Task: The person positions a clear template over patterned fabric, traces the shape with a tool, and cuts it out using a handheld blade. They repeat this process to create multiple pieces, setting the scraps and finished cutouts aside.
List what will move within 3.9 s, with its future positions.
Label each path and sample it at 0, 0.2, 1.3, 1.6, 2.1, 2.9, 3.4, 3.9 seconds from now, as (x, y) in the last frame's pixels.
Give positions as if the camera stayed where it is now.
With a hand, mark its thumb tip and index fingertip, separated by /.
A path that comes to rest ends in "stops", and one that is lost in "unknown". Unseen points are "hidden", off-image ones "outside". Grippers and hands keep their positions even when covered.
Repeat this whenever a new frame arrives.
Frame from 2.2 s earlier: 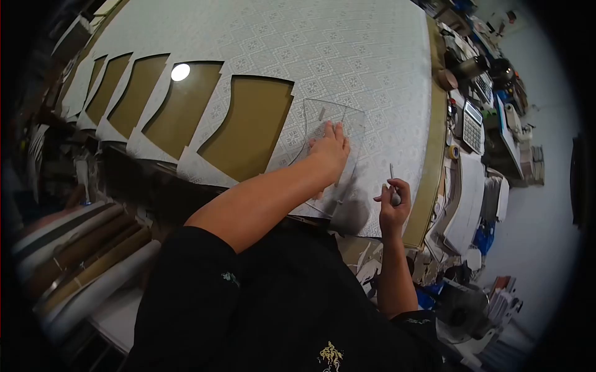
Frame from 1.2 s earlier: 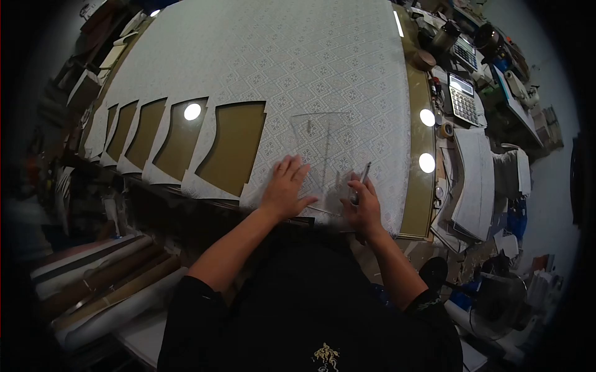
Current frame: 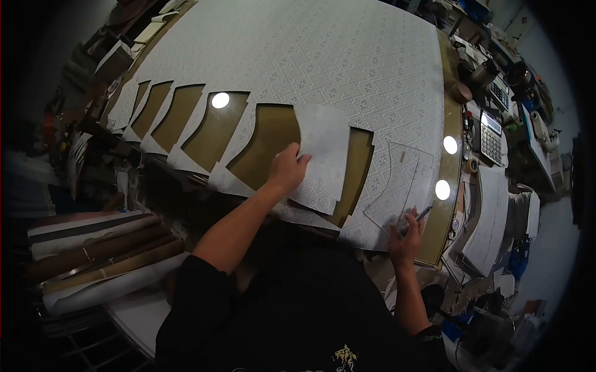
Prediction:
clear plastic template: (402, 186) (404, 187) (398, 190) (400, 186) (409, 195) (402, 197) stops
gray-handled cutting blade: (416, 219) (411, 221) (406, 214) (402, 213) (420, 232) (420, 241) stops
patterned fabric cutout: (319, 158) (297, 162) (123, 104) (123, 104) hidden hidden hidden hidden
left hand: (309, 158)/(299, 156) (278, 160)/(272, 157) (211, 114)/(207, 101) (297, 160)/(302, 145) (385, 200)/(394, 179) stops
right hand: (393, 228)/(406, 216) (391, 225)/(402, 214) (392, 221)/(397, 208) (386, 218)/(395, 207) (397, 242)/(411, 230) (396, 249)/(411, 238) (411, 248)/(419, 237) (398, 251)/(414, 240)

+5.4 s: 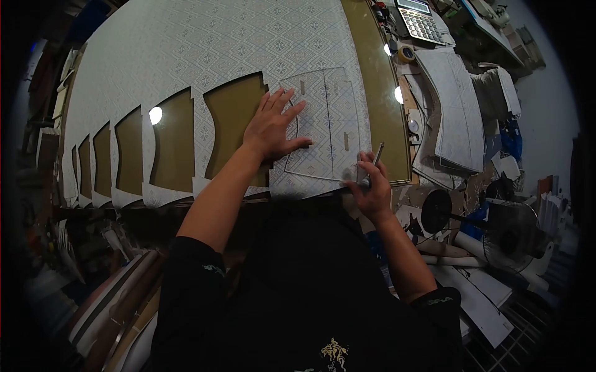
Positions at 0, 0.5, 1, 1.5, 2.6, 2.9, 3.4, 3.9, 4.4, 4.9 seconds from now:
gray-handled cutting blade: (373, 163) (373, 163) (374, 163) hidden hidden hidden (373, 163) (392, 170) (372, 165) (367, 164)

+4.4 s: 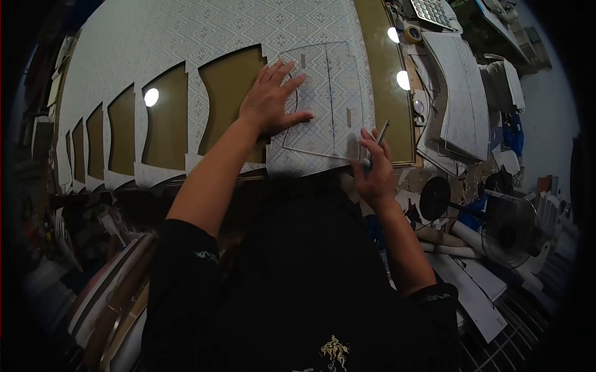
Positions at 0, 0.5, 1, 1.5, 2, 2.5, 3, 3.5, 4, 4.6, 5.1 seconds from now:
gray-handled cutting blade: (376, 143) (371, 142) (370, 142) (371, 142) (370, 142) (370, 141) (375, 139) (377, 99) (393, 81) (391, 81) (377, 126)
right hand: (356, 158)/(363, 140) (349, 160)/(355, 143) (350, 159)/(356, 144) (349, 158)/(357, 143) (350, 159)/(357, 144) (350, 160)/(357, 144) (358, 156)/(362, 140) (370, 117)/(366, 101) (366, 93)/(387, 72) (365, 95)/(385, 71) (361, 142)/(366, 126)

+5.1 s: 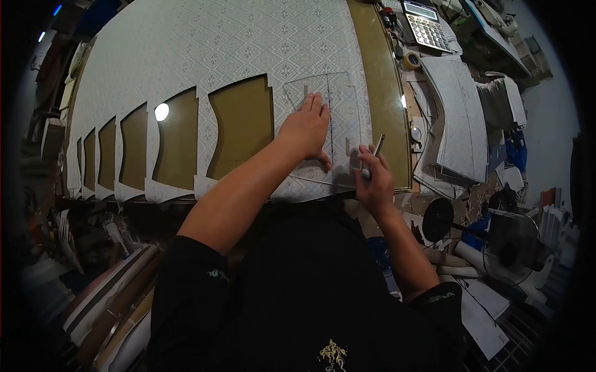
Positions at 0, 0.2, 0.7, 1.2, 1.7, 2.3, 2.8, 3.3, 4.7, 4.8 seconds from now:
gray-handled cutting blade: (373, 155) (366, 164) (366, 164) (366, 165) (388, 191) (376, 188) (372, 187) (365, 189) (369, 200) (369, 198)
left hand: (326, 169)/(322, 106) (326, 169)/(323, 105) (325, 167)/(332, 107) stops
right hand: (358, 170)/(362, 155) (349, 183)/(353, 166) (344, 186)/(352, 168) (344, 186)/(352, 170) (380, 203)/(378, 193) (373, 195)/(373, 186) (372, 194)/(369, 187) (364, 194)/(363, 188) (366, 193)/(370, 192) (364, 193)/(370, 192)

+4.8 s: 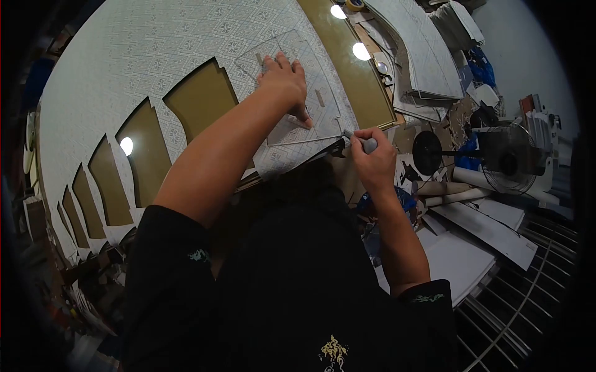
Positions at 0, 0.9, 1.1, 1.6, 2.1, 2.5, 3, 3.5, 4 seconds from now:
gray-handled cutting blade: (359, 140) (369, 117) (365, 110) (362, 107) (361, 108) (366, 112) (365, 119) (360, 115) (349, 89)
right hand: (353, 136)/(358, 134) (363, 119)/(364, 111) (361, 117)/(360, 109) (363, 114)/(359, 108) (360, 114)/(357, 109) (363, 119)/(361, 114) (361, 116)/(361, 114) (354, 113)/(357, 111) (342, 90)/(348, 86)

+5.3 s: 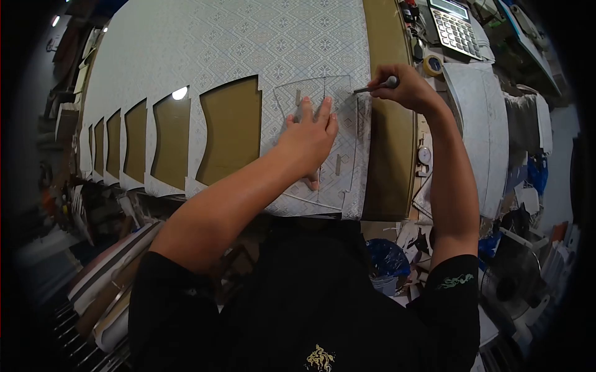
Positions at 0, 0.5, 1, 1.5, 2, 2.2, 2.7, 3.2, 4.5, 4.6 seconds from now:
gray-handled cutting blade: (377, 86) (377, 88) (373, 105) (367, 91) (371, 79) (369, 64) (287, 72) (282, 69) (266, 107) (266, 113)
left hand: (309, 183)/(328, 116) (311, 184)/(329, 117) (311, 183)/(330, 116) (313, 176)/(335, 117) (311, 181)/(333, 120) (309, 183)/(329, 120) (307, 178)/(328, 123) (332, 147)/(331, 126) (336, 143)/(339, 128) (335, 143)/(339, 128)
right hand: (372, 93)/(372, 86) (372, 96)/(375, 90) (367, 105)/(370, 101) (359, 87)/(367, 86) (363, 84)/(368, 79) (364, 73)/(362, 67) (288, 80)/(284, 74) (286, 74)/(278, 71) (278, 107)/(269, 111) (278, 113)/(269, 117)

